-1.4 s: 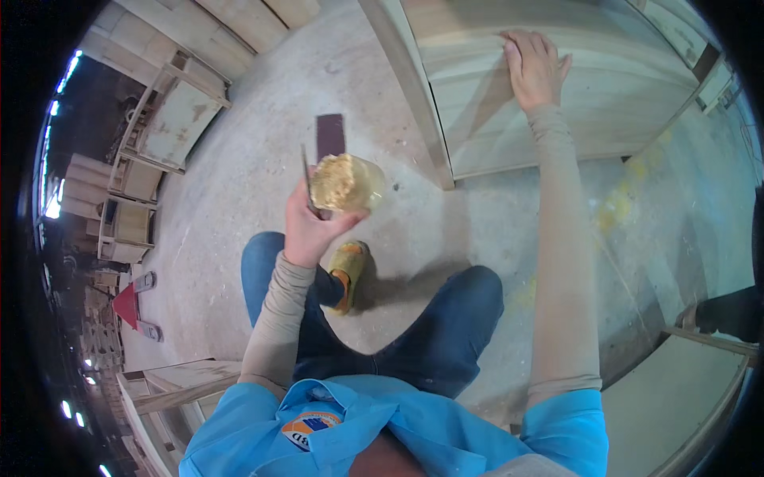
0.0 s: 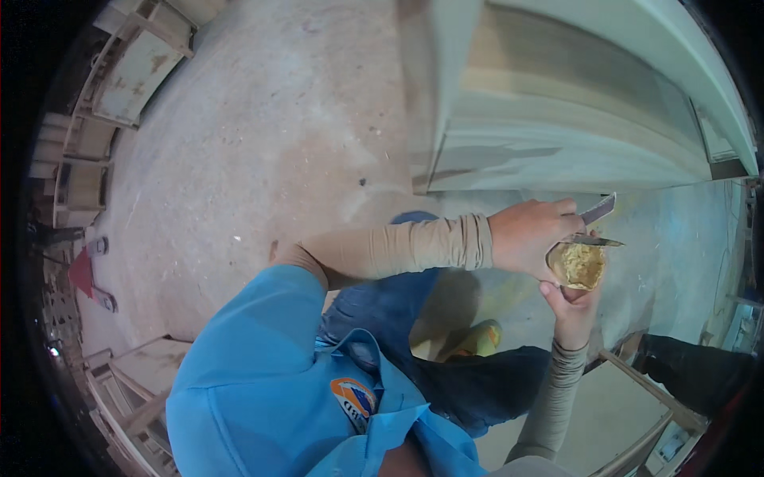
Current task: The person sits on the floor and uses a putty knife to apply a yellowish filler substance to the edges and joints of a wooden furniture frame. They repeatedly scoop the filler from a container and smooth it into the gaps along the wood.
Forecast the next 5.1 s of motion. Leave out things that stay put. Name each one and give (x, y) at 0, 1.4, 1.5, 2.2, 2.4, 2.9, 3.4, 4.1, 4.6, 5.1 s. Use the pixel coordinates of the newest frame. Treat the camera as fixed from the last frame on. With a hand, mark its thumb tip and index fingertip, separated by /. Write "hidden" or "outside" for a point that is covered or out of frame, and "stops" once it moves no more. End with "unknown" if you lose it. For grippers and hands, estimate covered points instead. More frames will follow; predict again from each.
plastic cup of yellow wood filler: (577, 265) (654, 226) (677, 220) hidden hidden hidden hidden hidden hidden hidden
narrow metal putty knife: (585, 240) (270, 152) (264, 132) (273, 66) (199, 39) hidden hidden hidden hidden hidden
maroon sandpaper piece: (597, 211) (613, 206) (636, 197) hidden (688, 35) (678, 37) (674, 38) (667, 39) stops
left hand: (554, 277)/(582, 234) (320, 111)/(317, 91) (312, 84)/(300, 62) (330, 21)/outside (210, 12)/outside unknown
right hand: (539, 285)/(590, 236) (640, 259)/(658, 178) (664, 251)/(683, 171) unknown

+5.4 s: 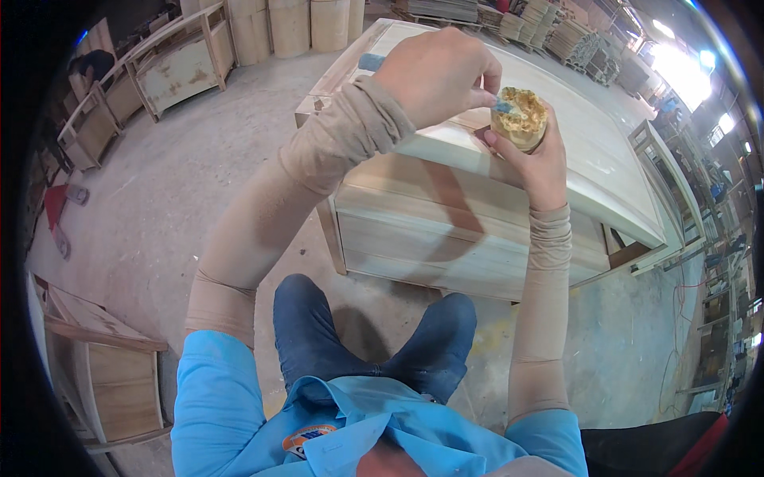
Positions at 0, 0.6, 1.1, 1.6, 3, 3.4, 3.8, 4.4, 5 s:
plastic cup of yellow wood filler: (519, 118) (517, 118) (514, 117) (514, 118) (527, 117) (534, 97) (546, 102) (572, 125) (589, 138)
narrow metal putty knife: (499, 106) (496, 105) (466, 97) (446, 88) (352, 125) (292, 150) (291, 151) (287, 134) (279, 141)
maroon sandpaper piece: (482, 136) (481, 136) (479, 134) (482, 135) (488, 135) (497, 119) (507, 114) (509, 107) (509, 107)
left hand: (485, 99)/(481, 89) (479, 98)/(474, 86) (467, 96)/(461, 87) (462, 95)/(460, 86) (343, 130)/(350, 121) (282, 158)/(287, 151) (279, 157)/(284, 151) (275, 140)/(281, 136) (269, 149)/(272, 144)
right hand: (484, 133)/(517, 101) (483, 133)/(515, 100) (481, 133)/(515, 97) (482, 133)/(515, 98) (495, 127)/(522, 98) (509, 103)/(523, 87) (521, 100)/(538, 89) (543, 116)/(567, 112) (563, 127)/(598, 123)

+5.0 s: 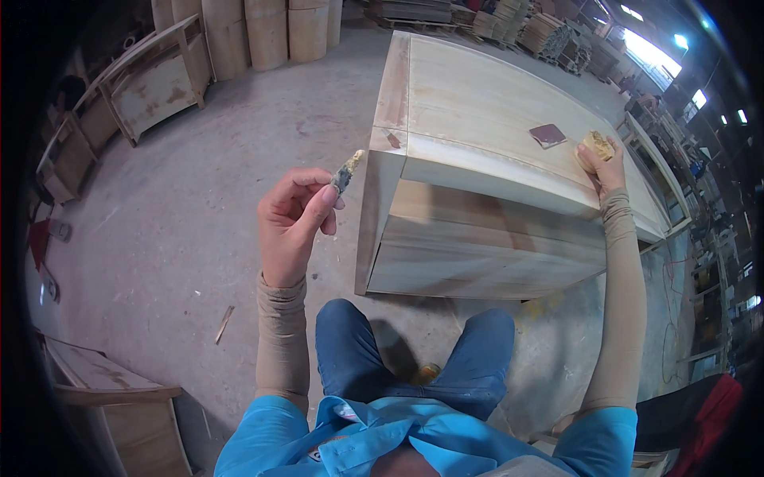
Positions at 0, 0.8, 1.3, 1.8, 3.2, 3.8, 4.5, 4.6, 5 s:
narrow metal putty knife: (340, 180) (347, 170) (357, 195) (384, 182) stops
left hand: (329, 189)/(332, 183) (337, 182)/(338, 174) (350, 210)/(353, 194) (382, 195)/(381, 177) (373, 189)/(384, 176) (379, 195)/(385, 183) stops
right hand: (578, 146)/(603, 138) (577, 171)/(574, 155) stops

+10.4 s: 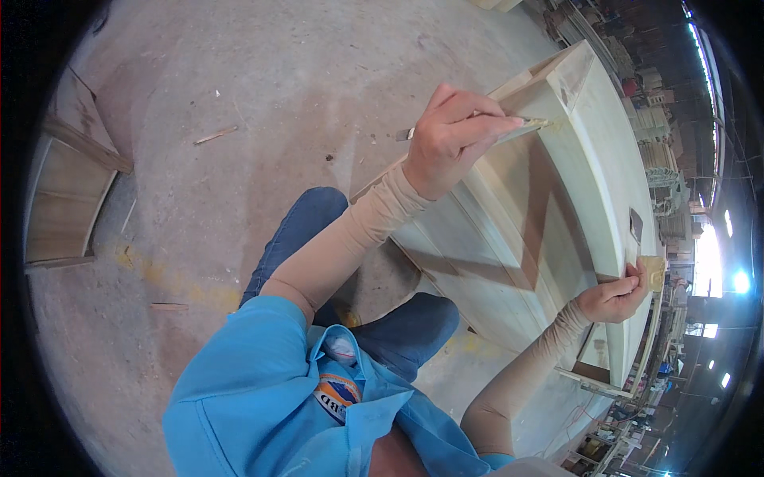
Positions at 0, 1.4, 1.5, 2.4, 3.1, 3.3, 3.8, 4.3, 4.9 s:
narrow metal putty knife: (516, 124) (518, 122) (519, 122) (532, 130) (531, 131) (533, 116) (522, 122) (522, 125) (511, 122)

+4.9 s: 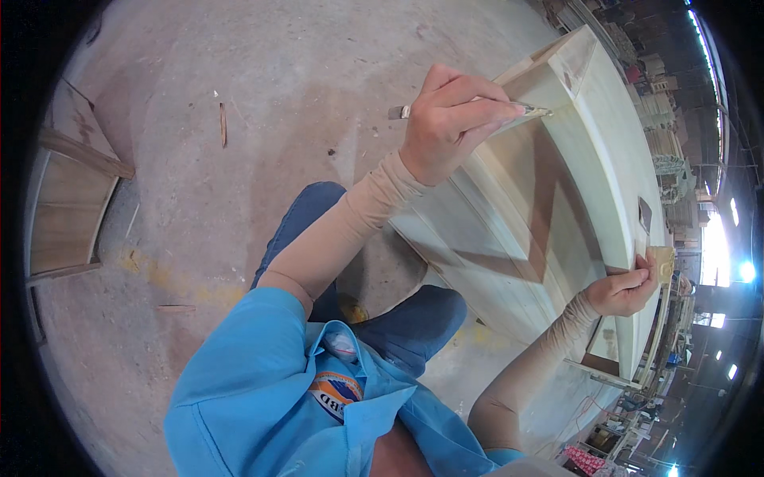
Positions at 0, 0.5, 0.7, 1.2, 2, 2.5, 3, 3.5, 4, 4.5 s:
narrow metal putty knife: (513, 110) (511, 109) (513, 111) (521, 114) (503, 110) (475, 118) (452, 134) (429, 126) (399, 213) (465, 190)
left hand: (498, 121)/(514, 115) (492, 120)/(511, 114) (494, 122)/(512, 117) (499, 123)/(514, 118) (482, 118)/(502, 111) (482, 124)/(503, 116) (471, 134)/(490, 128) (430, 101)/(438, 103) (391, 191)/(404, 170) (477, 170)/(481, 130)
right hand: (647, 273)/(650, 254) (647, 273)/(649, 252) (647, 273)/(650, 252) (646, 271)/(648, 251) (642, 270)/(647, 251) (637, 269)/(641, 251) (633, 273)/(638, 259) (611, 249)/(631, 235) (594, 244)/(627, 231) (605, 250)/(633, 237)

